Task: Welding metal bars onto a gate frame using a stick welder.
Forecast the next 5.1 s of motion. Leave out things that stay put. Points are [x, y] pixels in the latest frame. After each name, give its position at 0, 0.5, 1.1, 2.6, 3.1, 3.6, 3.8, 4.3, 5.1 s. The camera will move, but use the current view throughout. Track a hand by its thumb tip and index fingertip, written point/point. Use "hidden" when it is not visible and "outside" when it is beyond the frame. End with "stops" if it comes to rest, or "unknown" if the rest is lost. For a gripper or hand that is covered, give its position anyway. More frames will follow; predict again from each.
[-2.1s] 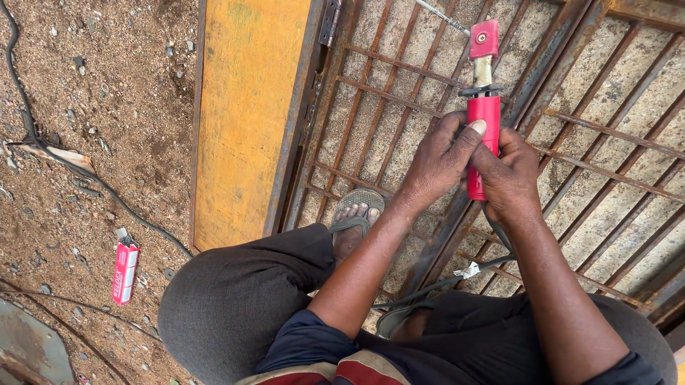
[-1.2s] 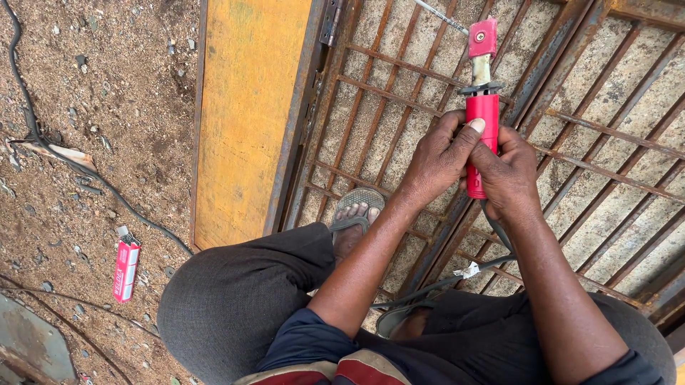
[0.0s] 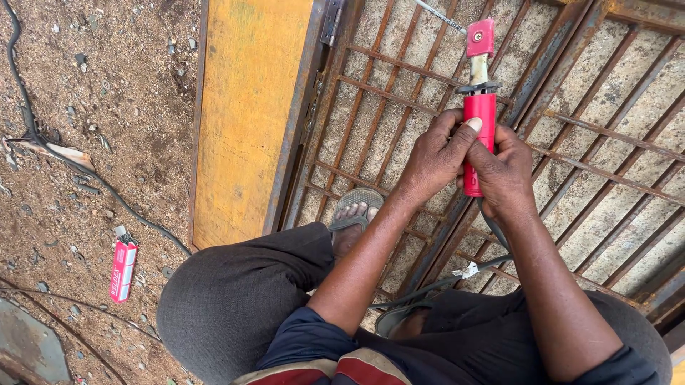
red electrode holder with welding rod: [479, 108] [478, 107] [466, 108] [462, 144] [451, 136] stops
left hand: [476, 123]/[470, 118] [475, 123]/[470, 117] [463, 115]/[468, 108] [440, 150]/[459, 142] [430, 144]/[451, 132] stops
right hand: [467, 135]/[469, 128] [465, 135]/[467, 127] [455, 149]/[468, 121] [447, 168]/[465, 148] [442, 166]/[463, 145] [443, 169]/[463, 140] [442, 169]/[461, 138] stops

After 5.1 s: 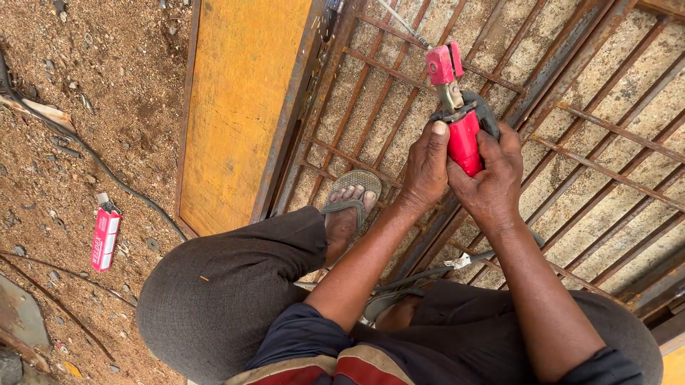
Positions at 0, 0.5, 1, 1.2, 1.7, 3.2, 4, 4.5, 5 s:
red electrode holder with welding rod: [460, 120] [459, 119] [466, 129] [461, 138] [455, 131] [451, 131] [450, 130] [450, 131] [447, 146]
left hand: [439, 127]/[457, 120] [437, 125]/[454, 122] [439, 136]/[459, 128] [438, 146]/[461, 134] [432, 140]/[455, 135] [430, 138]/[452, 132] [428, 137]/[451, 136] [426, 136]/[450, 126] [416, 149]/[457, 159]
right hand: [447, 154]/[468, 124] [447, 154]/[468, 125] [451, 154]/[468, 134] [444, 156]/[461, 136] [444, 157]/[463, 135] [442, 163]/[462, 134] [440, 162]/[458, 135] [441, 161]/[459, 135] [452, 171]/[467, 147]

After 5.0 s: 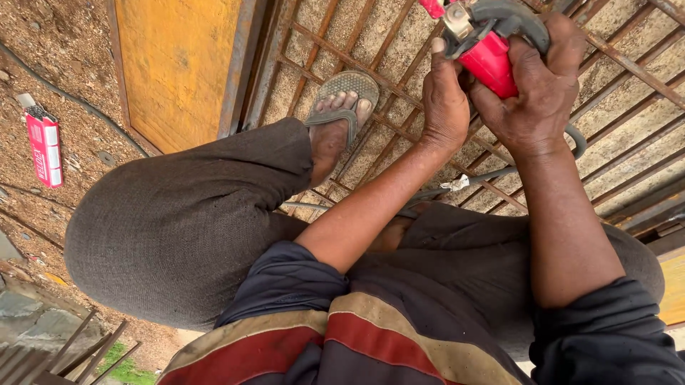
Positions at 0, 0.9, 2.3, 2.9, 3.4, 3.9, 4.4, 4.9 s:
red electrode holder with welding rod: [477, 47] [455, 44] [457, 40] [456, 37] [453, 36] [455, 40] [451, 35] [452, 33]
left hand: [436, 50]/[482, 66] [421, 45]/[456, 38] [419, 38]/[462, 24] [417, 39]/[457, 22] [414, 39]/[455, 22] [417, 39]/[457, 22] [416, 34]/[457, 20] [415, 31]/[459, 18]
right hand: [479, 82]/[510, 47] [463, 83]/[493, 39] [463, 84]/[494, 38] [458, 83]/[492, 36] [458, 80]/[490, 34] [461, 81]/[493, 36] [459, 78]/[489, 33] [458, 76]/[490, 31]

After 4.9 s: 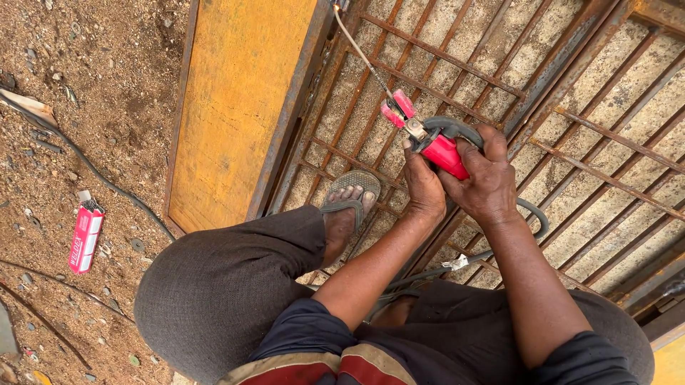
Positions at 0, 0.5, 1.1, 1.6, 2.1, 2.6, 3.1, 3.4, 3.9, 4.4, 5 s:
red electrode holder with welding rod: [430, 143] [431, 144] [509, 136] [461, 127] [469, 70] [444, 80] [464, 109] [465, 103] [463, 77] stops
left hand: [403, 143]/[436, 133] [403, 145]/[433, 135] [469, 121]/[469, 115] [455, 94]/[455, 119] [448, 84]/[457, 104] [420, 85]/[439, 110] [445, 96]/[453, 95] [446, 93]/[455, 96] [451, 91]/[455, 92] [452, 92]/[451, 89] [452, 91]/[457, 92]
right hand: [439, 173]/[457, 142] [441, 175]/[456, 144] [484, 127]/[497, 119] unknown

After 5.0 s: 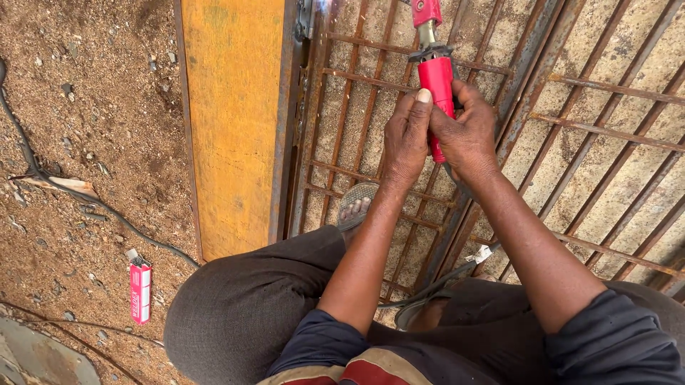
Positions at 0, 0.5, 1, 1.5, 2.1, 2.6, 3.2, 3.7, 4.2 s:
red electrode holder with welding rod: [435, 73] [445, 101] [435, 82] [440, 82] [438, 91] [427, 73] [427, 72] [428, 139] [424, 151]
right hand: [422, 102]/[440, 80] [426, 99]/[429, 94] [422, 96]/[428, 82] [423, 97]/[435, 82] [419, 96]/[426, 88] [415, 100]/[430, 81] [415, 97]/[428, 80] [443, 115]/[433, 116] [430, 119]/[416, 132]

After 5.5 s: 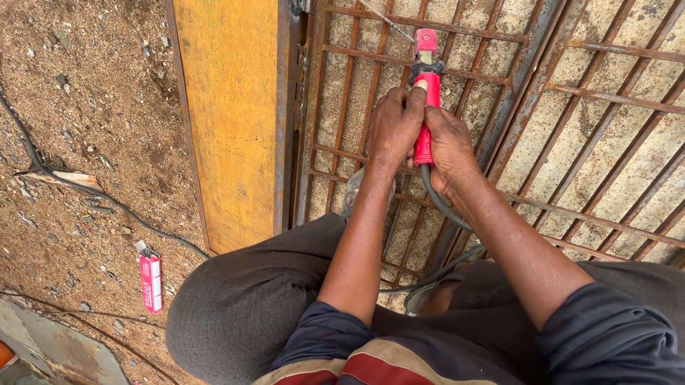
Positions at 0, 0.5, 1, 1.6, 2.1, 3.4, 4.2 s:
red electrode holder with welding rod: [427, 91] [428, 90] [426, 92] [426, 122] [430, 117] [422, 135] [421, 95]
left hand: [421, 86]/[411, 106] [423, 86]/[410, 103] [421, 86]/[412, 106] [421, 102]/[416, 112] [417, 88]/[409, 97] unknown

